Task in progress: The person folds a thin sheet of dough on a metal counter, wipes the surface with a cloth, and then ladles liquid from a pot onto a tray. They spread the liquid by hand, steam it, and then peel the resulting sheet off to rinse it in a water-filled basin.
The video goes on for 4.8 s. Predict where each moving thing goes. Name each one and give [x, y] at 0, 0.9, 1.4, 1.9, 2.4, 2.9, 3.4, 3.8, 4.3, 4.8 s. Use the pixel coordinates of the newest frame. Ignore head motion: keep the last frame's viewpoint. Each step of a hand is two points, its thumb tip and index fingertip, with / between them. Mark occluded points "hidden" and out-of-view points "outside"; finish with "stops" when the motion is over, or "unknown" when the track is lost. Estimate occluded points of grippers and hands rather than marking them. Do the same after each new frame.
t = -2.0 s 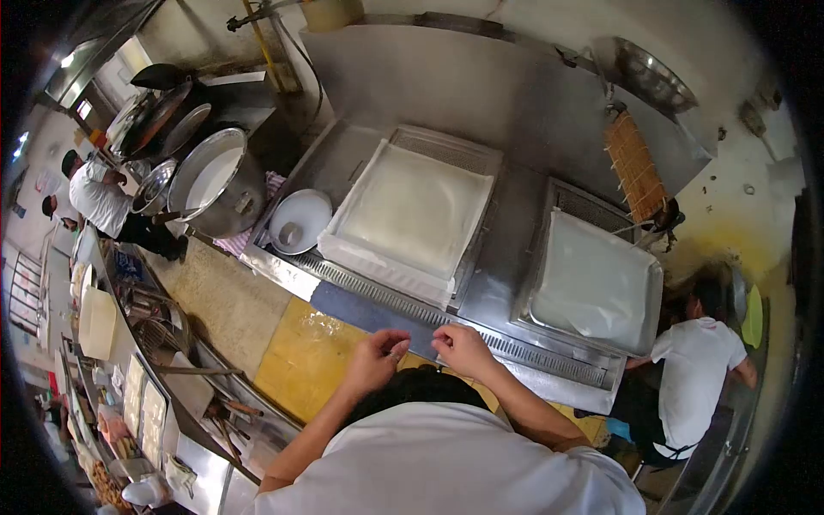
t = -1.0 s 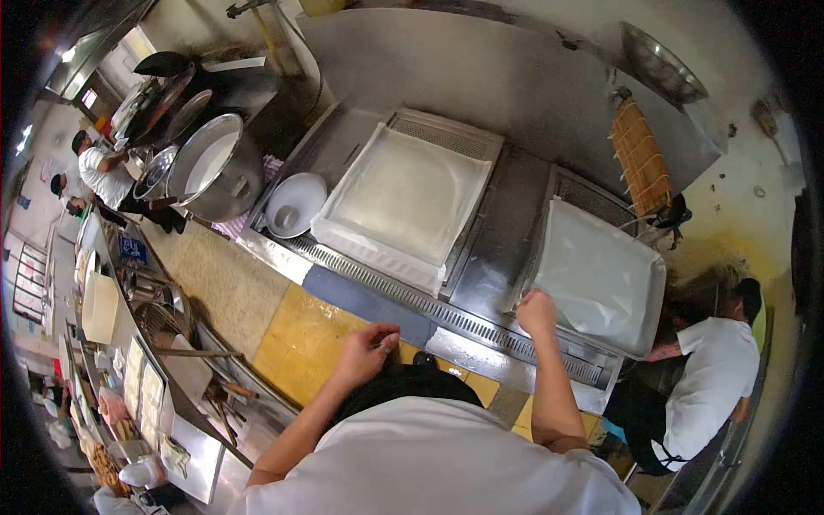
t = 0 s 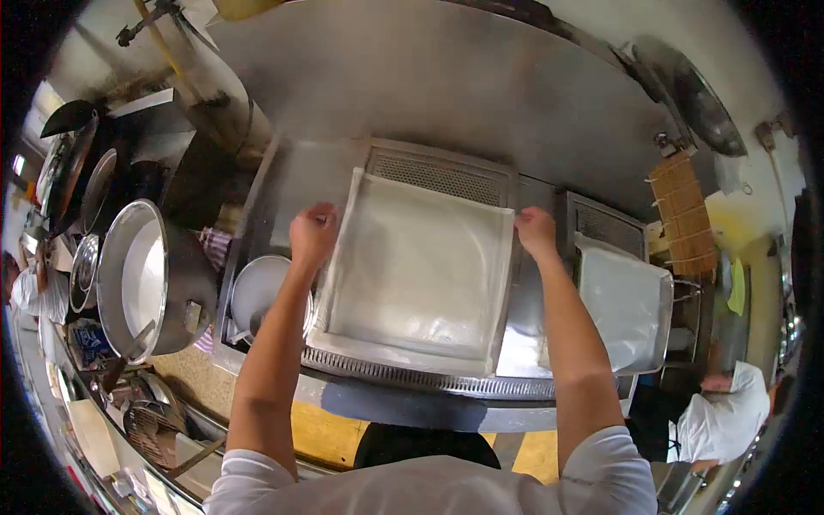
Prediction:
white steaming cloth with rice sheet: [416, 272] [413, 272] [415, 440] outside outside outside outside outside outside outside
left hand: [332, 212]/[330, 210] [324, 184]/[321, 181] [211, 475]/[207, 480] unknown
right hand: [514, 218]/[523, 213] [536, 225]/[539, 224] [593, 402]/[604, 403] unknown

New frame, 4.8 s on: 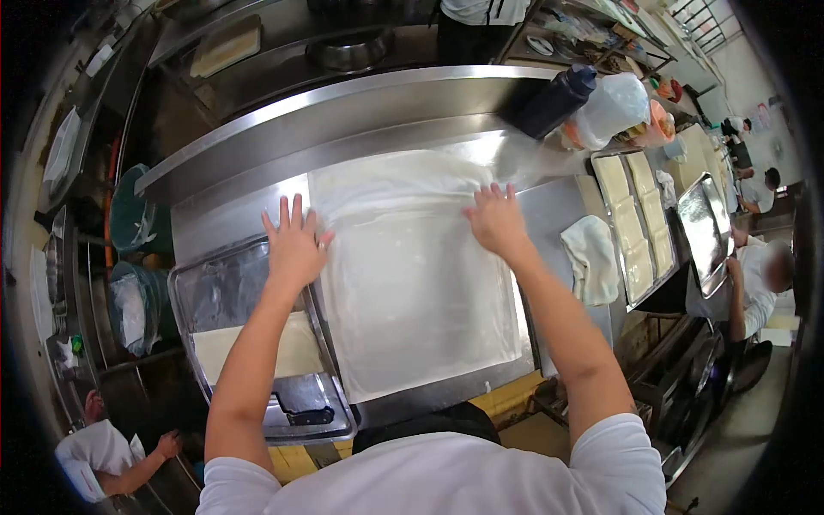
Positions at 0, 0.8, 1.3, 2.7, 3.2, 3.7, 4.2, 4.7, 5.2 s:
white steaming cloth with rice sheet: [415, 277] [423, 308] [422, 310] [401, 315] [413, 315] [423, 310] [430, 332] [451, 355] [454, 350]
left hand: [326, 238]/[309, 213] [317, 304]/[315, 292] [339, 318]/[336, 292] [342, 317]/[339, 296] [338, 294]/[334, 287] [331, 294]/[328, 295] [363, 414]/[362, 405] [484, 331]/[482, 306] [500, 265]/[497, 241]
right hand: [471, 213]/[481, 192] [513, 267]/[509, 260] [475, 200]/[494, 168] [342, 195]/[365, 153] [410, 307]/[426, 253] [482, 272]/[487, 256] [514, 369]/[512, 359] [522, 422]/[533, 400] [504, 446]/[520, 428]

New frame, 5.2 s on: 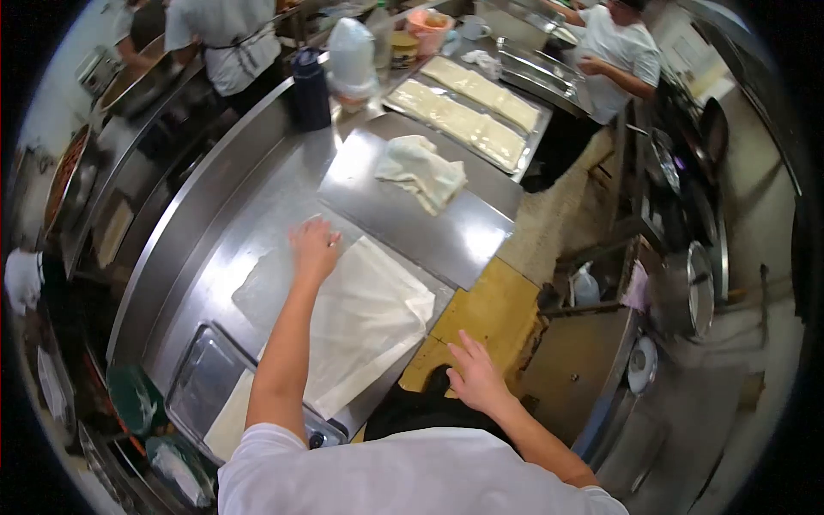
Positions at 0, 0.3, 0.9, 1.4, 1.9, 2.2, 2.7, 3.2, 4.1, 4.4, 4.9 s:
left hand: [338, 236]/[326, 221] [349, 225]/[339, 212] outside outside outside outside outside outside outside outside outside
right hand: [452, 373]/[453, 347] [485, 399]/[494, 375] outside outside outside outside outside outside outside outside unknown

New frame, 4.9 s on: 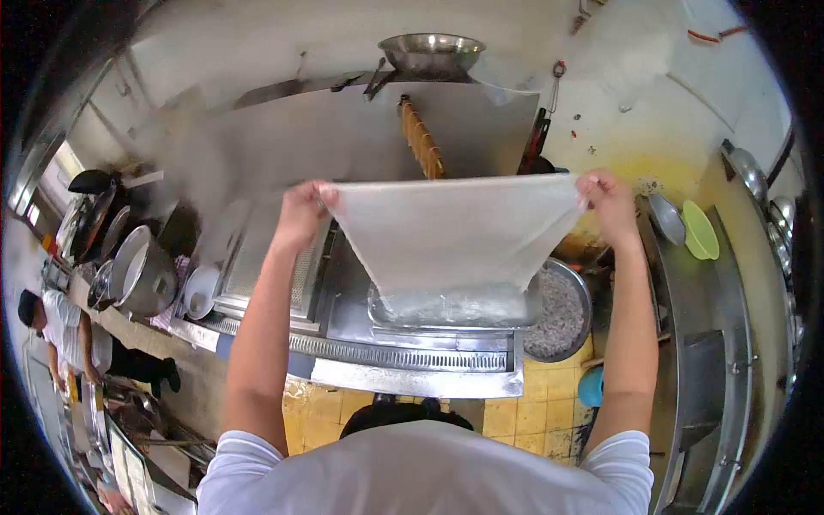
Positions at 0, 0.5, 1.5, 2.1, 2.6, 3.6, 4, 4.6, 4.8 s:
wet white steaming cloth: [453, 238] [285, 194] [151, 254] [259, 299] [270, 277] [272, 261] [261, 261] [253, 249] [247, 248]
left hand: [334, 186]/[337, 191] [139, 140]/[146, 135] [103, 218]/[107, 215] [218, 262]/[217, 261] [233, 227]/[233, 227] [240, 209]/[240, 204] [241, 217]/[244, 207] [236, 218]/[242, 207] [219, 254]/[225, 244]
right hand: [582, 182]/[578, 186] [501, 13]/[503, 27] [159, 209]/[174, 211] [308, 270]/[313, 271] [329, 230]/[334, 232] [306, 221]/[319, 216] [240, 213]/[250, 208] [211, 297]/[217, 297] [218, 281]/[220, 281]

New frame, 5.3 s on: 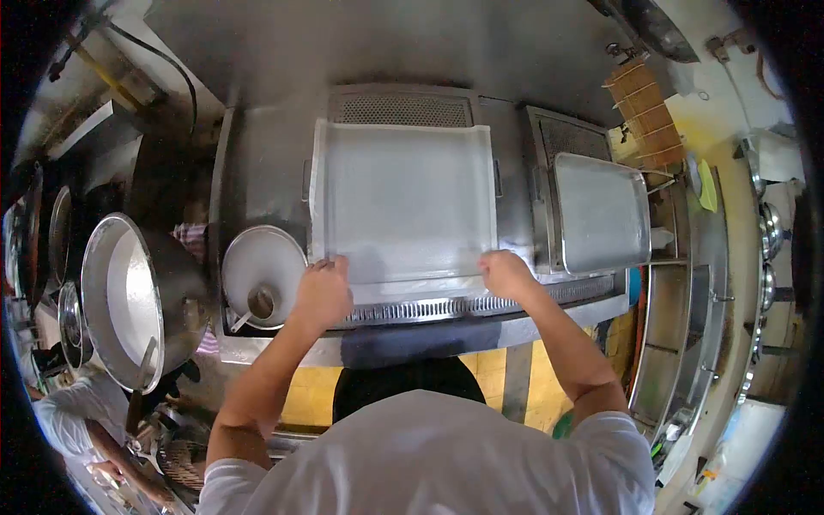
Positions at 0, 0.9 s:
left hand: [342, 288]/[341, 268] [405, 321]/[404, 308]
right hand: [487, 269]/[483, 265] [477, 164]/[486, 129]

